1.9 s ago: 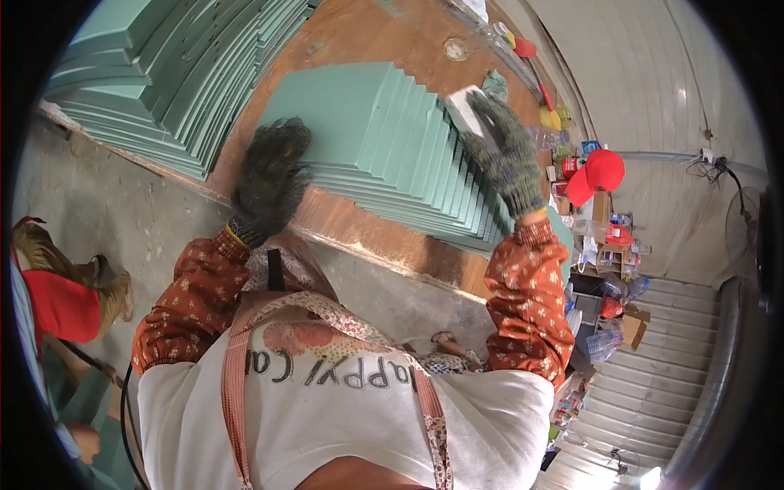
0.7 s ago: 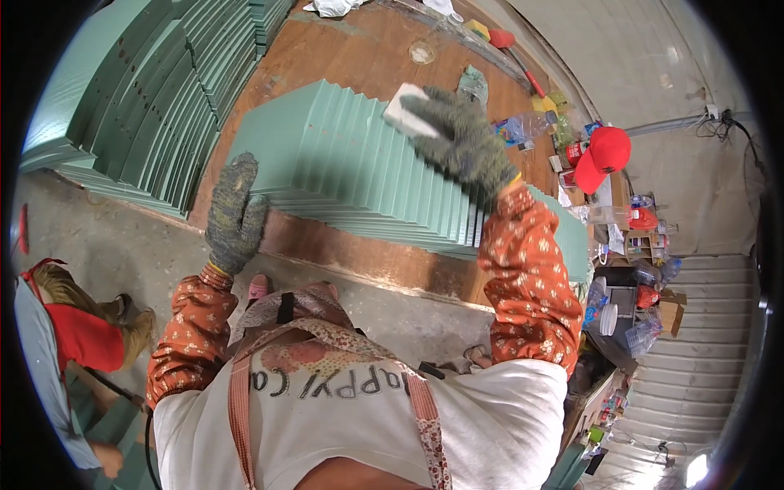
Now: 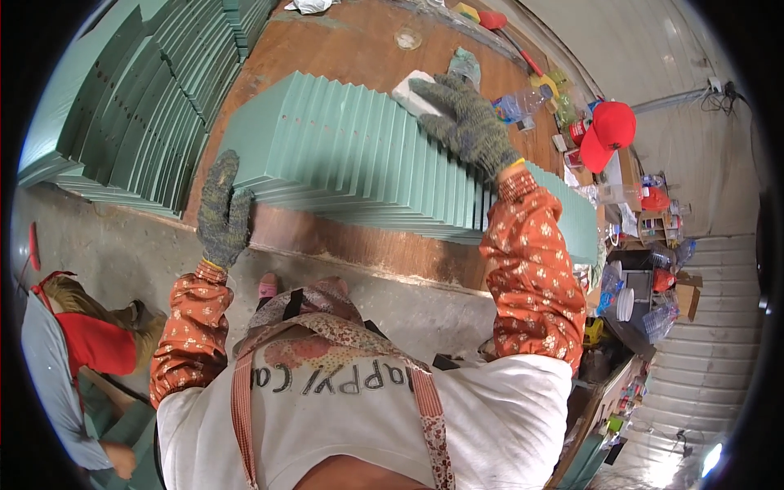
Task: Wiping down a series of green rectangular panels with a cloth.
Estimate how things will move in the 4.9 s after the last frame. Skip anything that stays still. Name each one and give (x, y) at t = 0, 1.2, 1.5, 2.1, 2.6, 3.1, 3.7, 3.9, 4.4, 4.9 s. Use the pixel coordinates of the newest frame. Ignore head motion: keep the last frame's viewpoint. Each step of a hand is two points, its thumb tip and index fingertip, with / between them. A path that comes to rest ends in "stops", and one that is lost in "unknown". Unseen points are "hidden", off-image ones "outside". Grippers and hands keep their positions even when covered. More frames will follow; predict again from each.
white sanding sponge block: (419, 96) (464, 258) (491, 140) (487, 173) (523, 190) (491, 184) (478, 114) (462, 151) (437, 144) (428, 262)
left hand: (241, 190)/(235, 159) (235, 192)/(228, 160) (223, 189)/(218, 160) (224, 190)/(219, 160) (227, 192)/(223, 161) (225, 191)/(221, 162) (217, 185)/(208, 161) (212, 193)/(197, 171) (206, 195)/(195, 174) (212, 189)/(201, 169)
right hand: (422, 122)/(419, 85) (466, 290)/(457, 256) (487, 167)/(490, 133) (480, 194)/(484, 171) (515, 210)/(534, 184) (484, 215)/(495, 182) (481, 135)/(478, 106) (464, 177)/(455, 142) (449, 181)/(429, 145) (444, 283)/(421, 263)

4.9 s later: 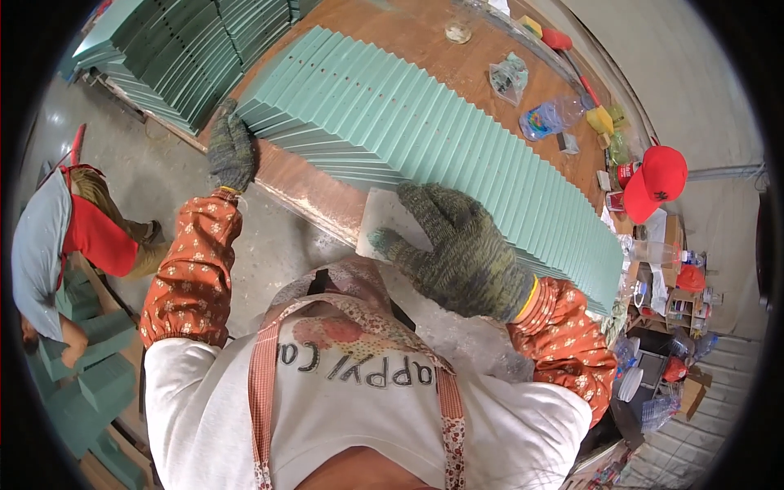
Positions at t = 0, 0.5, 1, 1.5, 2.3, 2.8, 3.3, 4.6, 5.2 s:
white sanding sponge block: (391, 225) (359, 185) (328, 159) (384, 195) (491, 112) (511, 142) (511, 244) (520, 133) (527, 123)
left hand: (235, 121)/(233, 102) (244, 119)/(239, 101) (252, 121)/(243, 102) (255, 122)/(242, 102) (325, 163)/(296, 142) (317, 169)/(289, 146) (321, 167)/(292, 144) (343, 178)/(312, 149) (346, 186)/(321, 154)
right hand: (405, 256)/(382, 223) (363, 237)/(348, 196) (337, 199)/(320, 161) (377, 234)/(367, 193) (493, 136)/(494, 101) (513, 168)/(503, 138) (512, 264)/(508, 233) (505, 139)/(520, 139) (513, 126)/(528, 115)

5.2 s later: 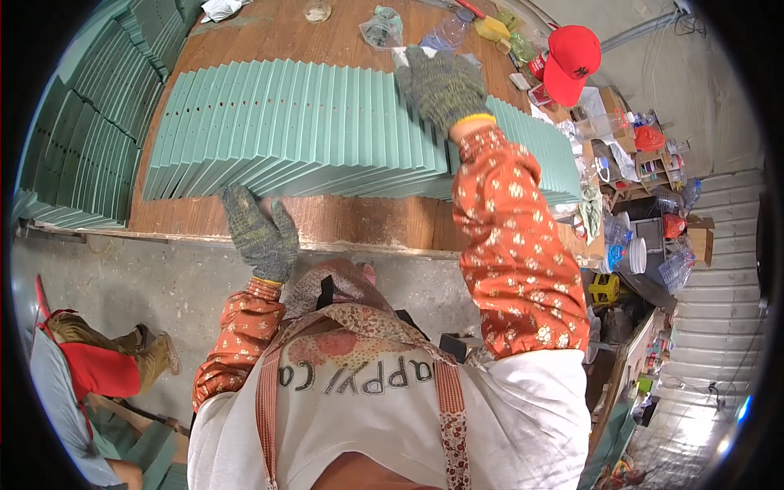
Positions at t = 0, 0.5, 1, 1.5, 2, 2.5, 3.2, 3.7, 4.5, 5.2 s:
white sanding sponge block: (414, 61) (435, 139) (437, 159) (454, 202) (449, 194) (463, 190) (433, 83) (442, 145) (482, 171) (479, 81)
left hand: (276, 204)/(239, 188) (278, 208)/(242, 187) (280, 210)/(246, 192) (280, 210)/(249, 190) (276, 213)/(245, 192) (278, 211)/(244, 189) (272, 214)/(243, 192) (272, 214)/(243, 191) (390, 232)/(408, 210) (396, 239)/(414, 211)
right hand: (401, 71)/(413, 54) (425, 168)/(439, 141) (425, 189)/(440, 152) (439, 230)/(457, 186) (427, 228)/(445, 190) (437, 215)/(463, 177) (428, 98)/(441, 85) (434, 172)/(445, 147) (474, 189)/(479, 156) (474, 95)/(482, 74)

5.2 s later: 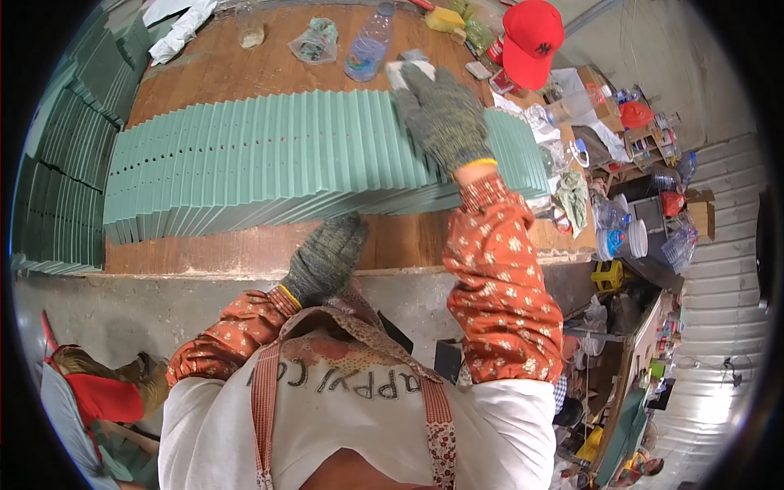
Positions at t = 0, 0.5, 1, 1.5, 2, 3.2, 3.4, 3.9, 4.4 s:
white sanding sponge block: (409, 77) (395, 103) (433, 184) (380, 101) (393, 65) (454, 177) (413, 143) (414, 199) (418, 177)
left hand: (349, 259)/(362, 228) (351, 256)/(361, 228) (350, 254)/(362, 228) (348, 253)/(357, 227) (346, 253)/(344, 227) (338, 250)/(336, 231) (338, 246)/(336, 227) (383, 230)/(361, 214) (385, 226)/(359, 218)
right hand: (403, 94)/(414, 69) (395, 131)/(397, 103) (434, 217)/(426, 172) (397, 126)/(376, 98) (406, 90)/(387, 64) (470, 210)/(448, 179) (430, 167)/(402, 141) (436, 203)/(406, 187) (435, 170)/(411, 155)

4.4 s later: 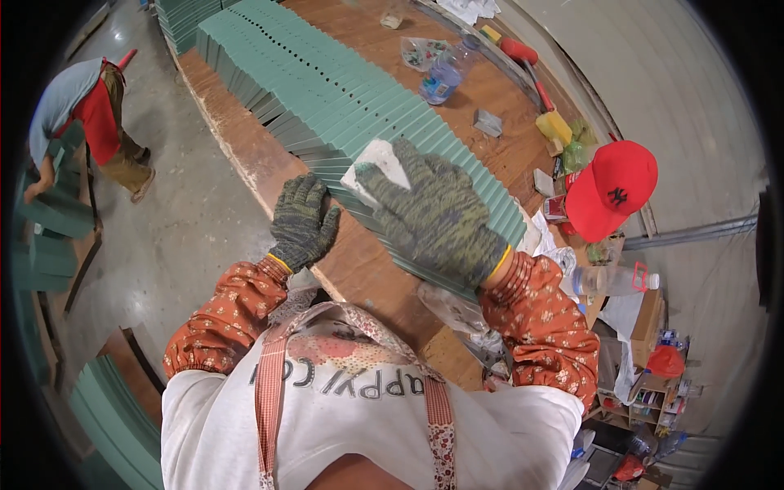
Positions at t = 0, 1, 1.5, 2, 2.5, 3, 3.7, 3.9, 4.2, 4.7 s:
white sanding sponge block: (376, 174) (466, 150) (502, 179) (485, 213) (519, 214) (517, 251) (486, 301) stops
pale green cloth rag: (538, 372) (538, 372) (538, 372) (538, 372) (538, 372) (538, 372) (537, 355) (512, 360) (511, 355) (626, 309)
left hand: (334, 211)/(321, 183) (330, 205)/(321, 180) (326, 206)/(315, 179) (324, 206)/(312, 180) (322, 205)/(311, 180) (319, 202)/(310, 179) (319, 200)/(312, 182) (326, 211)/(323, 192) (305, 205)/(303, 181) (311, 189)/(314, 166)
right hand: (398, 186)/(384, 147) (485, 201)/(470, 159) (495, 200)/(496, 185) (489, 247)/(487, 217) (516, 243)/(516, 224) (514, 284)/(538, 261) (534, 354)/(561, 354) (534, 355)/(546, 347) (536, 351)/(547, 348) (536, 297)/(550, 285)

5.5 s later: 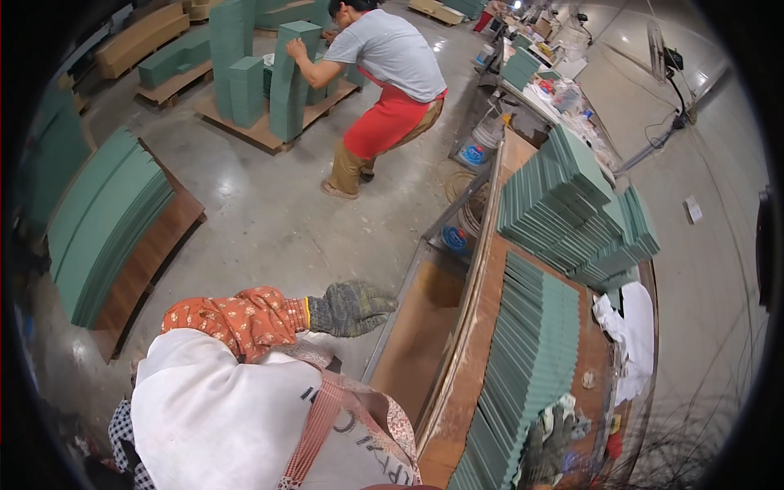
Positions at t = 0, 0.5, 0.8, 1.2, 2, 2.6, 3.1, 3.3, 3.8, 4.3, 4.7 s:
pale green cloth rag: (554, 431) (562, 409) (558, 428) (586, 263) (570, 295) (582, 309) (578, 256) (587, 301) (587, 343) (558, 363) (612, 332)
left hand: (380, 321)/(391, 310) (489, 270)/(501, 259) (510, 254)/(520, 250) (512, 287)/(520, 293) (513, 277)/(533, 278) (536, 283)/(546, 286) (546, 296)/(554, 299) (553, 294)/(563, 300) (518, 293)/(534, 296) (547, 298)/(563, 305) (557, 293)/(577, 292)
right hand: (540, 428)/(557, 414) (544, 424)/(559, 413) (534, 443)/(552, 438) (556, 313)/(580, 315) (565, 307)/(569, 313) (588, 321)/(589, 327) (535, 310)/(569, 300) (565, 328)/(583, 329) (577, 367)/(583, 368) (484, 401)/(536, 393) (611, 360)/(629, 364)

